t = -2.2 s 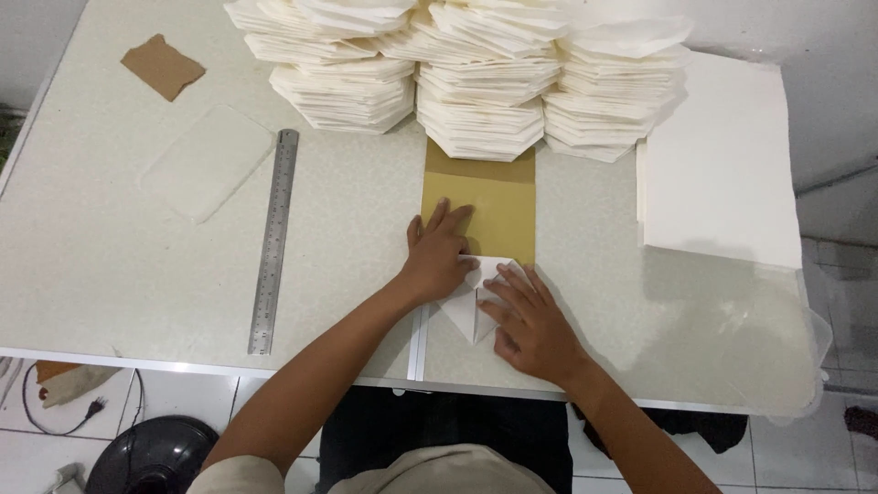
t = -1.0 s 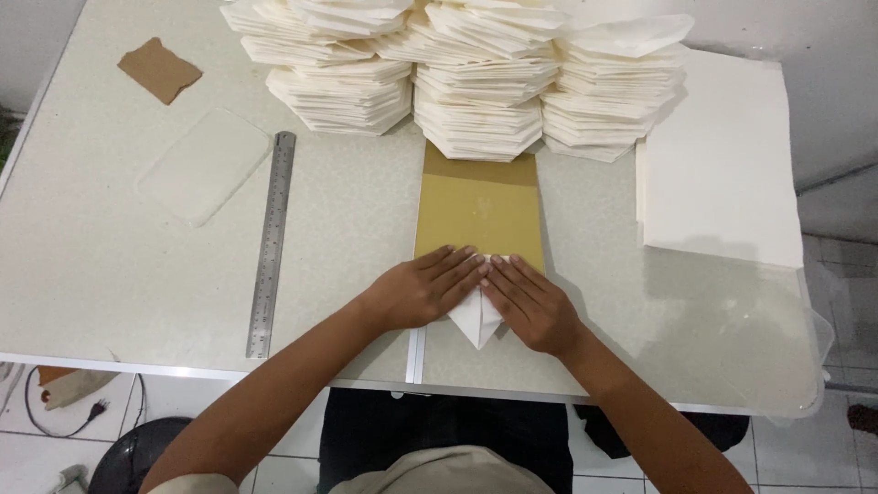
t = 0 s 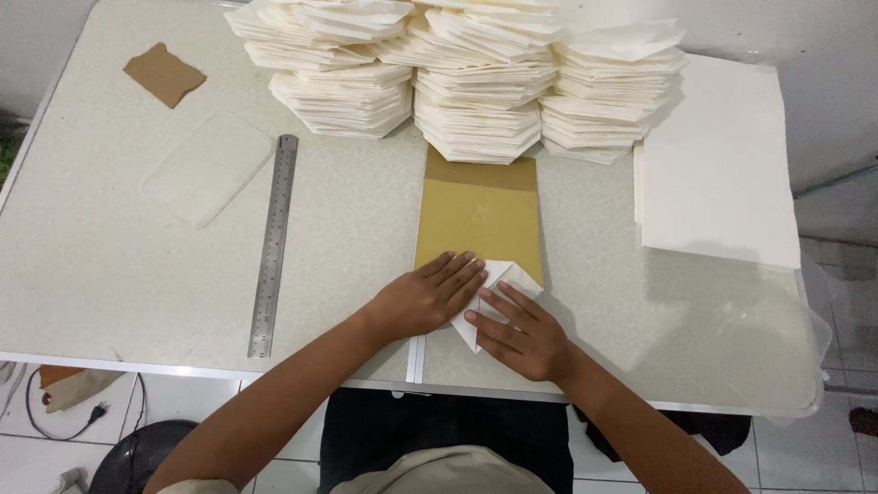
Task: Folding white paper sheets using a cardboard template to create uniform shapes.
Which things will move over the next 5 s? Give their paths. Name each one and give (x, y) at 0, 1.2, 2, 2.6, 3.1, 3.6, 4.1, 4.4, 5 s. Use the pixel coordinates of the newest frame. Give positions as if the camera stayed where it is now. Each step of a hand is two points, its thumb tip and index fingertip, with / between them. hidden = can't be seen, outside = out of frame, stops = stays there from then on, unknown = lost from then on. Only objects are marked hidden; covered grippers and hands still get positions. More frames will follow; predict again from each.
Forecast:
left hand: (462, 297)/(490, 278) (465, 330)/(476, 305) (453, 349)/(468, 320) (453, 336)/(464, 321) (459, 317)/(459, 309) (461, 294)/(459, 294) (463, 299)/(461, 276) (467, 296)/(465, 286) (462, 315)/(465, 301)
right hand: (472, 336)/(468, 332) (478, 325)/(481, 324) (472, 352)/(463, 339) (472, 335)/(466, 328) (474, 312)/(475, 310) (473, 299)/(478, 298) (476, 299)/(477, 273) (483, 299)/(490, 292) (495, 315)/(489, 312)

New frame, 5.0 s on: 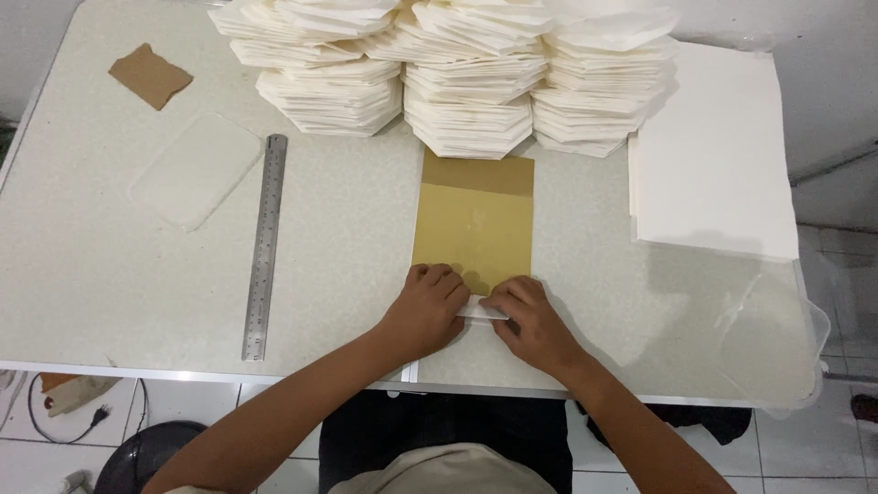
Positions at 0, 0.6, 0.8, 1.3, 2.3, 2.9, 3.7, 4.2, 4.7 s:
mustard-yellow cardboard template: (475, 231) (474, 231) (474, 232) (474, 233) (473, 231) (490, 236) (500, 244) stops
folded white paper sheet: (475, 309) (473, 310) (474, 309) (476, 308) (469, 309) (449, 293) (458, 303) (468, 304) (461, 309)
left hand: (457, 313)/(461, 299) (458, 320)/(461, 310) (460, 317)/(463, 305) (458, 310)/(462, 299) (451, 330)/(451, 326) (436, 320)/(434, 318) (463, 330)/(451, 267) (456, 321)/(450, 268) (443, 316)/(447, 269)
right hand: (491, 313)/(484, 310) (487, 329)/(479, 313) (488, 324)/(482, 298) (485, 324)/(484, 288) (490, 330)/(486, 324) (458, 347)/(452, 312) (455, 420)/(462, 326) (528, 280)/(539, 245) (524, 226)/(563, 172)

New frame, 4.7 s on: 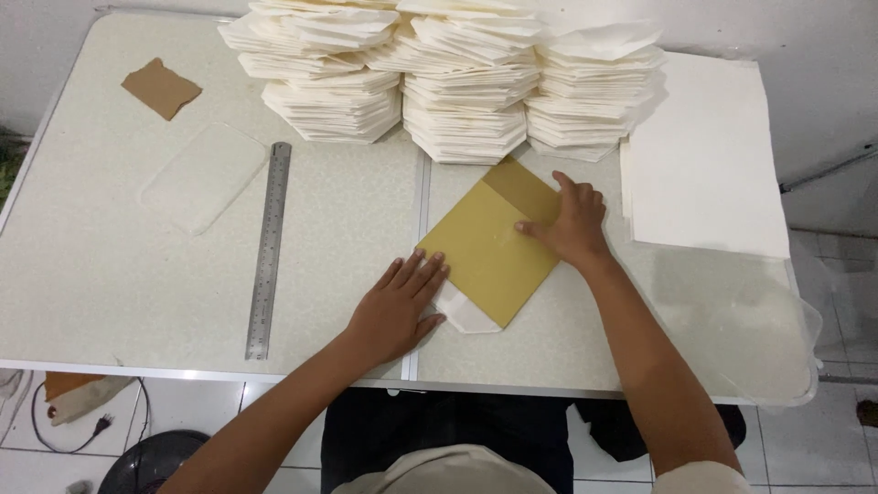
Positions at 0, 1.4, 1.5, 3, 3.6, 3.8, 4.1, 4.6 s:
mustard-yellow cardboard template: (494, 250) (512, 236) (528, 244) (481, 282) stops
folded white paper sheet: (460, 309) (392, 238) (364, 227) (491, 254) (509, 251) (514, 253) (509, 251) (504, 250)
left hand: (442, 316)/(446, 271) (341, 239)/(351, 249) (287, 223)/(300, 238) (433, 322)/(440, 269) (458, 236)/(454, 211) (482, 224)/(475, 219) (474, 209)/(466, 220) (453, 282)/(447, 243)
right hand: (521, 229)/(557, 177) (566, 237)/(579, 223) (572, 243)/(584, 230) (447, 409)/(458, 313) (449, 329)/(441, 297) (447, 332)/(439, 301) (450, 331)/(440, 299) (444, 329)/(443, 281)

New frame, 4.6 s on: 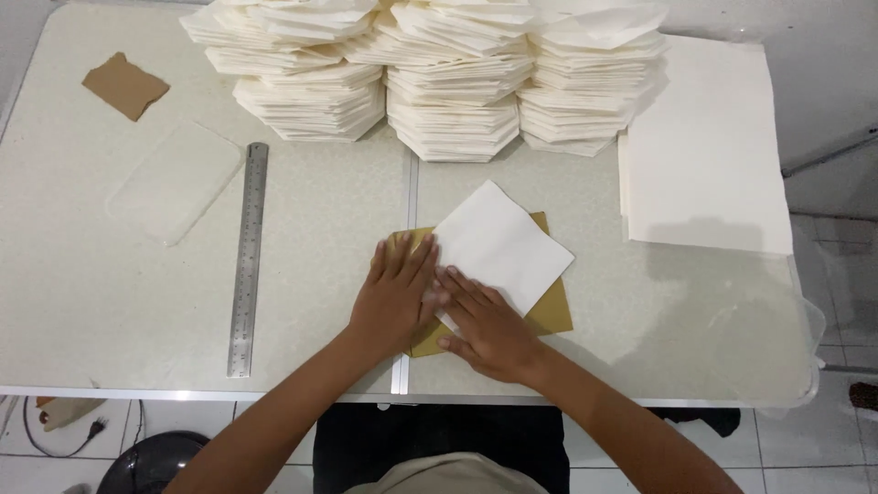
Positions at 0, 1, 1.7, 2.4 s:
folded white paper sheet: (495, 255) (482, 256) (487, 248) (491, 238)
left hand: (443, 288)/(437, 246) (447, 314)/(419, 257) (448, 326)/(430, 257) (450, 285)/(467, 272)
right hand: (435, 339)/(433, 286) (470, 218)/(489, 172) (563, 224)/(584, 195) (588, 218)/(586, 203)

